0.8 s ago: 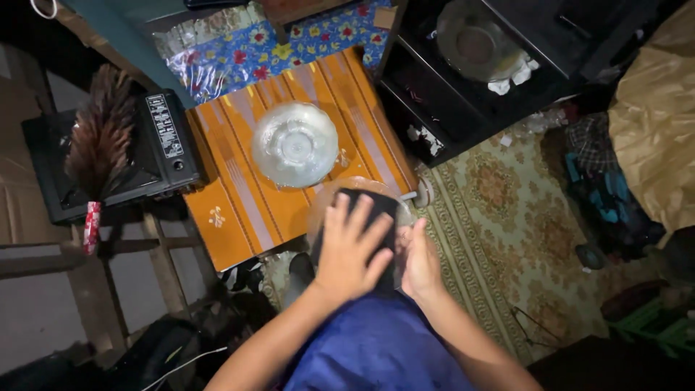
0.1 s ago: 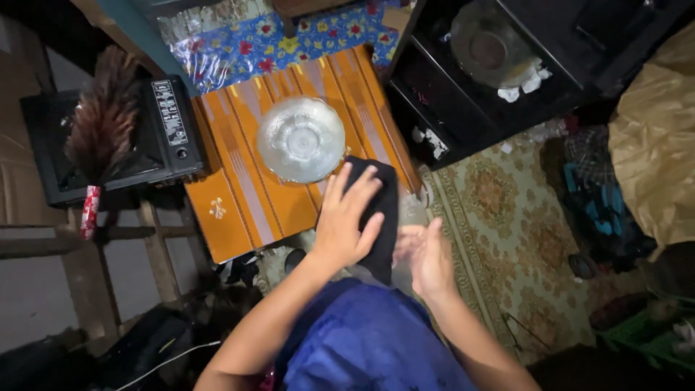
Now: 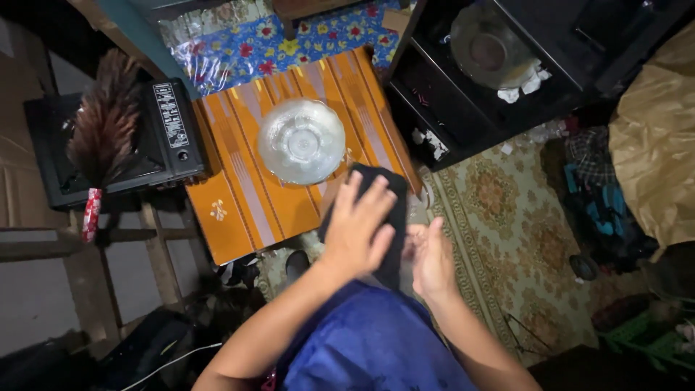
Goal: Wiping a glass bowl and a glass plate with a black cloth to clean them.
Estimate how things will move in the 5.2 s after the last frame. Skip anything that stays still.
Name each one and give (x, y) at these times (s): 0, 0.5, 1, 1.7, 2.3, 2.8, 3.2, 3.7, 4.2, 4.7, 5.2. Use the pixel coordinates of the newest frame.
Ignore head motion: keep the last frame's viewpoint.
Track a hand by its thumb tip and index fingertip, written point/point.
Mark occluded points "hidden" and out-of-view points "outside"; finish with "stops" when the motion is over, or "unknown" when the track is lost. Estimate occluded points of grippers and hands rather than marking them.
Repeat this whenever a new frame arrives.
black cloth: (371, 217) (396, 228) (399, 235) (369, 204) (406, 221) (405, 227) (356, 203) (323, 218) (276, 190) (355, 187) (360, 201)
clear glass plate: (375, 234) (384, 217) (383, 217) (400, 221) (391, 192) (384, 198) (361, 202) (362, 217) (382, 200) (367, 231) (361, 237)
left hand: (390, 229)/(391, 195) (410, 252)/(420, 219) (409, 258)/(427, 235) (370, 204)/(380, 174) (411, 239)/(424, 204) (415, 244)/(433, 211) (345, 182)/(344, 159) (316, 273)/(300, 235) (285, 212)/(265, 180) (389, 210)/(386, 166) (393, 221)/(384, 178)
right hand: (440, 227)/(406, 236) (456, 220)/(420, 206) (454, 221)/(410, 211) (467, 204)/(422, 214) (469, 195)/(427, 184) (465, 200)/(421, 188) (369, 266)/(378, 239) (429, 186)/(431, 163) (432, 209)/(423, 181) (418, 213)/(400, 193) (424, 219)/(402, 199)

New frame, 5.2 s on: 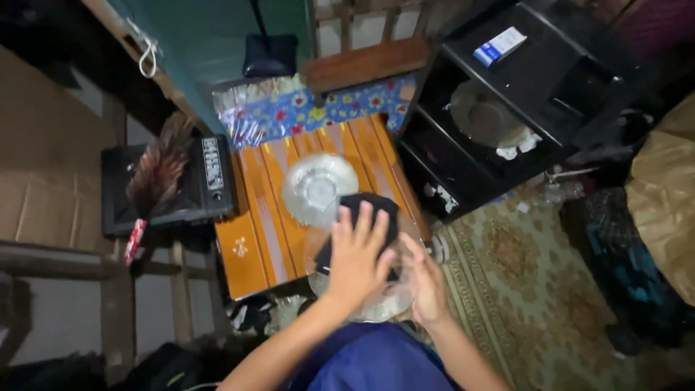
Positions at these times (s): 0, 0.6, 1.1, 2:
black cloth: (362, 234) (371, 245) (363, 231) (386, 259)
clear glass plate: (364, 269) (372, 265) (384, 256) (379, 250)
left hand: (391, 253)/(383, 213) (383, 272)/(392, 235) (377, 262)/(385, 225) (404, 298)/(411, 259)
right hand: (422, 254)/(403, 236) (422, 251)/(409, 242) (428, 243)/(414, 229) (433, 237)/(412, 226)

